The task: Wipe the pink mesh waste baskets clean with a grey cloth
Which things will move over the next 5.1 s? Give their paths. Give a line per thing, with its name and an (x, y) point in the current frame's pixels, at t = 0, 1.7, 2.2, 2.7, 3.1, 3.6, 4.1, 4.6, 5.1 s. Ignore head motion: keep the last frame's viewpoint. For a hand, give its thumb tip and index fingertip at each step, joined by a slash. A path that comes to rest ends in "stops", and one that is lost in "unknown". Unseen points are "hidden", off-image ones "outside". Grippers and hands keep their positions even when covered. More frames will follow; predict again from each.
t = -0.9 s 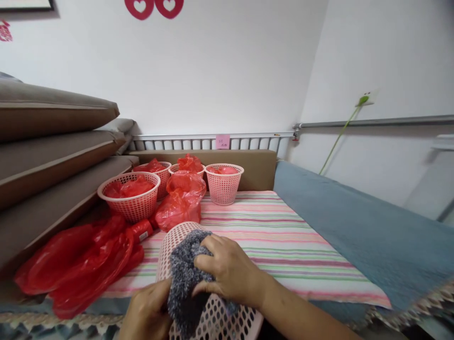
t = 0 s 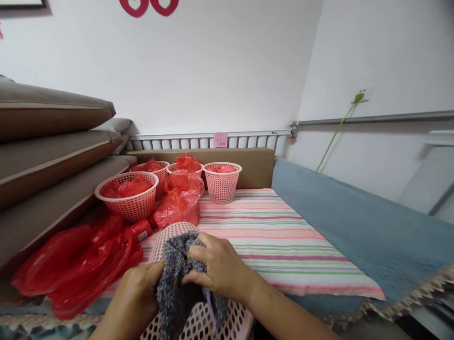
empty pink mesh waste basket: hidden (173, 299) (169, 293) (176, 287) (164, 288) (165, 289) (154, 293) (152, 291) (165, 303)
grey cloth: (183, 279) (177, 276) (204, 280) (173, 286) (196, 288) (169, 294) (199, 294) (184, 286) (192, 256)
right hand: (180, 280)/(191, 262) (175, 266)/(181, 251) (214, 262)/(221, 256) (177, 282)/(184, 265) (212, 279)/(217, 273) (178, 298)/(185, 279) (209, 285)/(211, 278) (187, 288)/(181, 266) (185, 247)/(191, 237)

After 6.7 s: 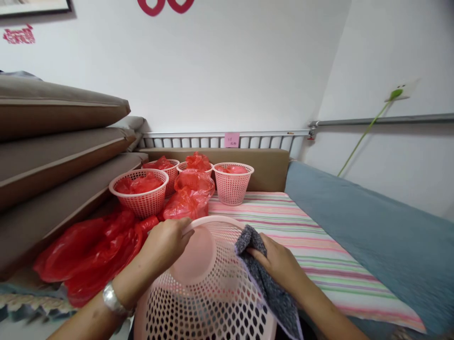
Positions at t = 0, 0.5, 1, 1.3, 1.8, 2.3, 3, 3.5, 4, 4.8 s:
empty pink mesh waste basket: (206, 280) (209, 288) (202, 280) (206, 283) (198, 282) (204, 288) (205, 290) (190, 280) (195, 280) (197, 287)
grey cloth: (264, 277) (233, 248) (266, 288) (244, 250) (256, 287) (237, 256) (248, 263) (246, 283) (243, 255) (248, 266)
left hand: (190, 228)/(185, 236) (201, 233)/(195, 238) (189, 225)/(183, 230) (194, 229)/(188, 233) (182, 225)/(174, 235) (205, 229)/(198, 234) (208, 231)/(202, 234) (184, 218)/(177, 222) (197, 217)/(191, 217) (198, 224)/(192, 225)
right hand: (250, 247)/(253, 243) (217, 234)/(224, 225) (253, 259)/(255, 256) (226, 227)/(233, 222) (248, 253)/(250, 249) (225, 236)/(230, 231) (234, 239)/(236, 235) (245, 250)/(243, 247) (234, 233)/(236, 230) (239, 243)/(240, 240)

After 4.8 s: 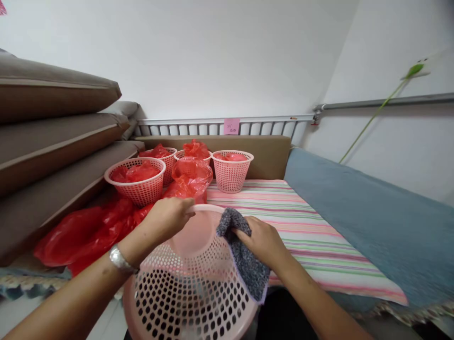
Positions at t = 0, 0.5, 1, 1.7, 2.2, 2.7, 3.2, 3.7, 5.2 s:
empty pink mesh waste basket: (192, 272) (189, 276) (178, 269) (177, 271) (181, 270) (181, 280) (169, 278) (174, 273) (235, 248)
grey cloth: (243, 252) (235, 249) (235, 264) (237, 270) (240, 261) (228, 255) (227, 277) (230, 267) (264, 284)
left hand: (192, 212)/(187, 213) (205, 216)/(200, 220) (175, 212)/(171, 212) (175, 215)/(166, 223) (190, 210)/(183, 217) (195, 221)/(195, 227) (177, 218)/(171, 224) (187, 216)/(181, 220) (197, 248)/(198, 234)
right hand: (235, 230)/(237, 228) (225, 228)/(231, 225) (232, 236)/(234, 239) (234, 240)/(235, 244) (234, 239)/(238, 239) (217, 237)/(224, 233) (227, 248)/(226, 246) (225, 242)/(227, 240) (260, 266)/(258, 256)

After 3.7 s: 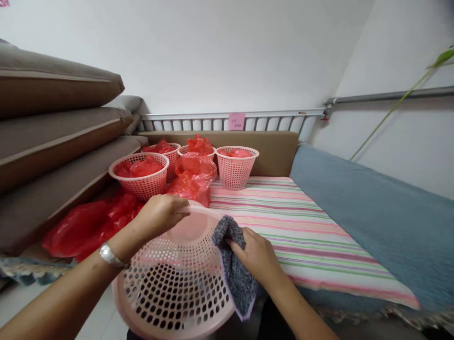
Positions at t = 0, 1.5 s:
empty pink mesh waste basket: (177, 269) (240, 245)
grey cloth: (234, 264) (270, 283)
left hand: (191, 213)/(185, 216) (200, 245)/(202, 230)
right hand: (229, 240)/(231, 237) (266, 266)/(264, 255)

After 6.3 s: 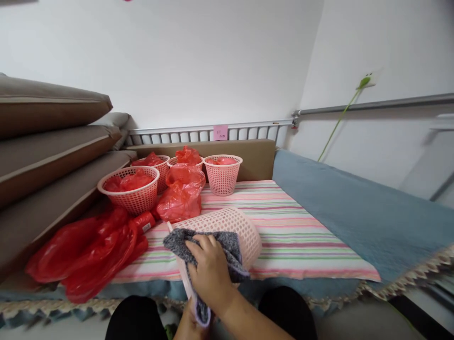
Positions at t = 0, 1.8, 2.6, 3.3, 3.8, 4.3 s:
empty pink mesh waste basket: (216, 253) (225, 259) (221, 268) (225, 262) (212, 252) (212, 252)
grey cloth: (206, 255) (211, 257) (254, 251) (258, 238) (240, 240) (237, 241)
left hand: (221, 305)/(219, 284) (222, 305)/(225, 293) (213, 268)/(204, 238) (218, 295)/(205, 255) (215, 274)/(208, 244) (219, 291)/(214, 261)
right hand: (193, 261)/(182, 244) (195, 251)/(186, 239) (255, 239)/(253, 227) (257, 226)/(253, 215) (239, 230)/(237, 220) (234, 234)/(227, 220)

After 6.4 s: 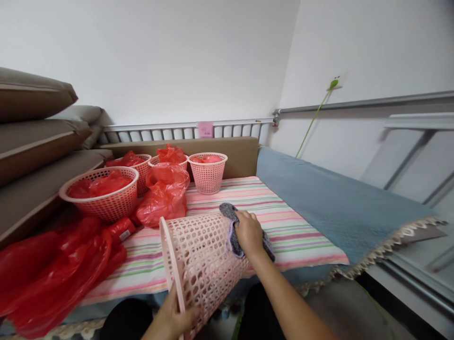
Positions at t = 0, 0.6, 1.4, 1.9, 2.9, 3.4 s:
empty pink mesh waste basket: hidden (213, 261) (216, 265) (209, 268) (196, 263) hidden
grey cloth: (241, 231) (194, 259) (195, 263) (249, 234) (229, 240) (187, 257)
right hand: (241, 220)/(235, 211) (179, 252)/(170, 239) (184, 251)/(172, 240) (246, 220)/(241, 213) (227, 228)/(218, 219) (179, 253)/(171, 247)

